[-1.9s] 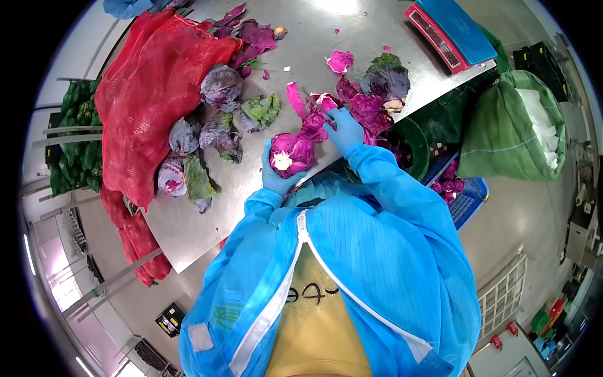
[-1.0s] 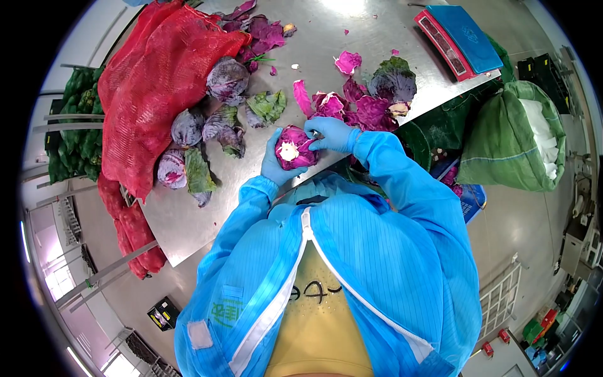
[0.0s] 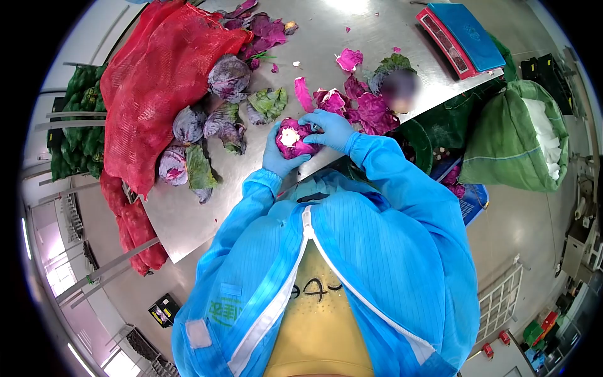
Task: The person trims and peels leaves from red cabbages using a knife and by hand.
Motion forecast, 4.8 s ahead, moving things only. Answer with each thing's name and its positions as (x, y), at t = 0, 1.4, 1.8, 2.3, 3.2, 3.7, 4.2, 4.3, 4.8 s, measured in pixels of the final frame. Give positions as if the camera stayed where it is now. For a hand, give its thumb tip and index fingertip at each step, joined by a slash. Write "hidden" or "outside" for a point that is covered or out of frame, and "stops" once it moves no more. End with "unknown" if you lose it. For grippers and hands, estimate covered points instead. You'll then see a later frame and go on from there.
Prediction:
trimmed red cabbage head: (296, 139) (304, 138) (301, 138) (285, 148) (309, 150) (302, 147) (298, 150) (300, 152) (283, 141)
curved knife: (314, 128) (322, 108) (332, 104) (308, 125) (362, 93) (316, 127) (286, 124) (282, 138) (345, 109)
large purple cabbage leaf: hidden hidden hidden hidden (340, 109) (356, 92) stops
magenta cabbage leaf: hidden hidden hidden hidden hidden hidden hidden (320, 146) (326, 132)
left hand: (308, 158)/(280, 124) (320, 154)/(281, 124) (316, 156)/(279, 125) (287, 147)/(266, 151) (304, 169)/(302, 128) (290, 159)/(265, 133) (307, 162)/(282, 135) (309, 166)/(287, 135) (256, 139)/(282, 131)
right hand: (305, 142)/(301, 122) (313, 130)/(317, 128) (320, 128)/(330, 111) (303, 155)/(308, 128) (362, 99)/(366, 91) (306, 142)/(310, 124) (302, 138)/(303, 125) (304, 137)/(303, 127) (331, 134)/(339, 123)

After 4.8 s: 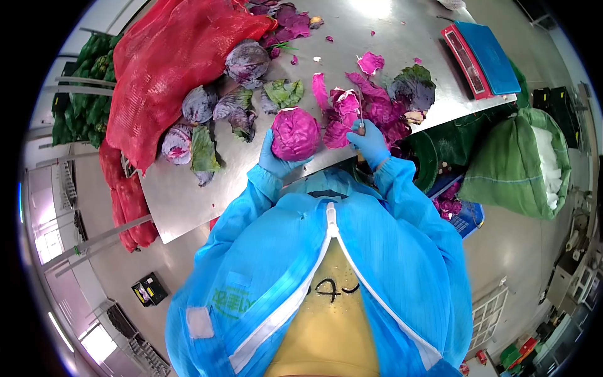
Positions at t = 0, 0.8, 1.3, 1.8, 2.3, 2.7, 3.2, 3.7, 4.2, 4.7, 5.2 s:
trimmed red cabbage head: (295, 134) (307, 132) (306, 136) (310, 139) (315, 139) (317, 139) (315, 142) (309, 146) (308, 149) (308, 152) (305, 155)
curved knife: (361, 111) (343, 111) (314, 117) (319, 125) (320, 123) (321, 122) (324, 121) (312, 112) (298, 104) (292, 104) (363, 96)
curled magenta cabbage leaf: hidden hidden hidden hidden hidden hidden hidden (309, 126) (309, 122) (306, 118) (341, 125)
left hand: (268, 128)/(294, 124) (305, 142)/(293, 117) (320, 157)/(287, 121) (289, 126)/(313, 122) (296, 125)/(317, 124) (326, 158)/(299, 125) (324, 164)/(297, 130) (319, 166)/(293, 134) (307, 156)/(299, 128) (312, 171)/(297, 134) (307, 174)/(295, 145)
right hand: (343, 134)/(352, 124) (338, 125)/(338, 115) (325, 133)/(325, 120) (326, 143)/(331, 124) (330, 138)/(333, 123) (333, 135)/(333, 123) (328, 126)/(330, 121) (321, 126)/(324, 117) (314, 116)/(313, 104) (306, 109)/(303, 100) (352, 111)/(362, 109)

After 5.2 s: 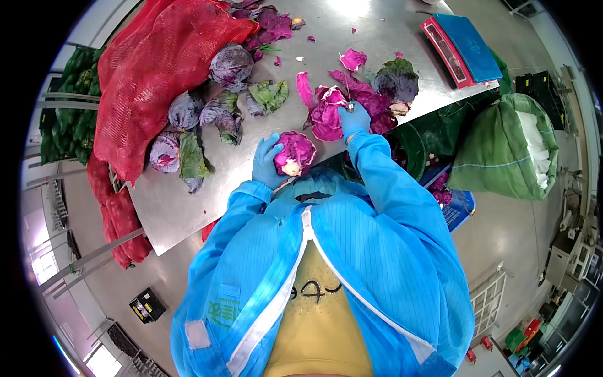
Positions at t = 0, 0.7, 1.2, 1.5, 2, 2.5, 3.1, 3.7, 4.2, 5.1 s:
curved knife: (348, 92) (272, 123) (294, 109) (310, 112) (297, 119) (289, 134) (332, 109) (295, 115) (286, 119) (297, 115)
curled magenta cabbage leaf: (327, 123) (320, 141) hidden hidden hidden hidden hidden hidden hidden hidden
left hand: (297, 172)/(283, 144) (292, 172)/(281, 151) (290, 169)/(283, 154) (292, 170)/(275, 148) (291, 169)/(270, 140) (267, 139)/(285, 131) (297, 161)/(265, 134) (299, 167)/(274, 131) stops
right hand: (338, 108)/(347, 105) (288, 140)/(290, 132) (287, 122)/(298, 118) (302, 135)/(309, 133) (301, 142)/(303, 141) (280, 148)/(288, 133) (322, 126)/(334, 109) (300, 135)/(302, 136) (302, 139)/(307, 138) (297, 134)/(303, 134)

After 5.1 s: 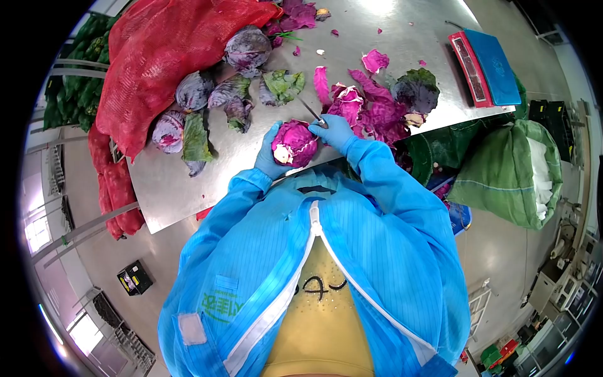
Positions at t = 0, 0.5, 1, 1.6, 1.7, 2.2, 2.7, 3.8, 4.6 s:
trimmed red cabbage head: (295, 144) (299, 153) (298, 157) (288, 142) (288, 142) (286, 142) (288, 141) (295, 136) (298, 129)
curved knife: (311, 110) (307, 108) (316, 89) (311, 116) (314, 114) (310, 131) (295, 121) (300, 118) (291, 129)
small magenta cabbage leaf: hidden (312, 119) (318, 96) stops
left hand: (302, 166)/(280, 125) (295, 162)/(283, 132) (292, 163)/(290, 144) (302, 167)/(271, 126) (301, 167)/(270, 127) (299, 166)/(270, 127) (299, 165)/(274, 125) (305, 160)/(281, 123) (307, 154)/(285, 119)
right hand: (308, 131)/(314, 131) (312, 121)/(317, 117) (325, 105)/(327, 93) (309, 144)/(312, 134) (311, 146)/(314, 133) (304, 149)/(302, 130) (306, 149)/(308, 133) (310, 142)/(312, 133) (309, 141)/(315, 128)

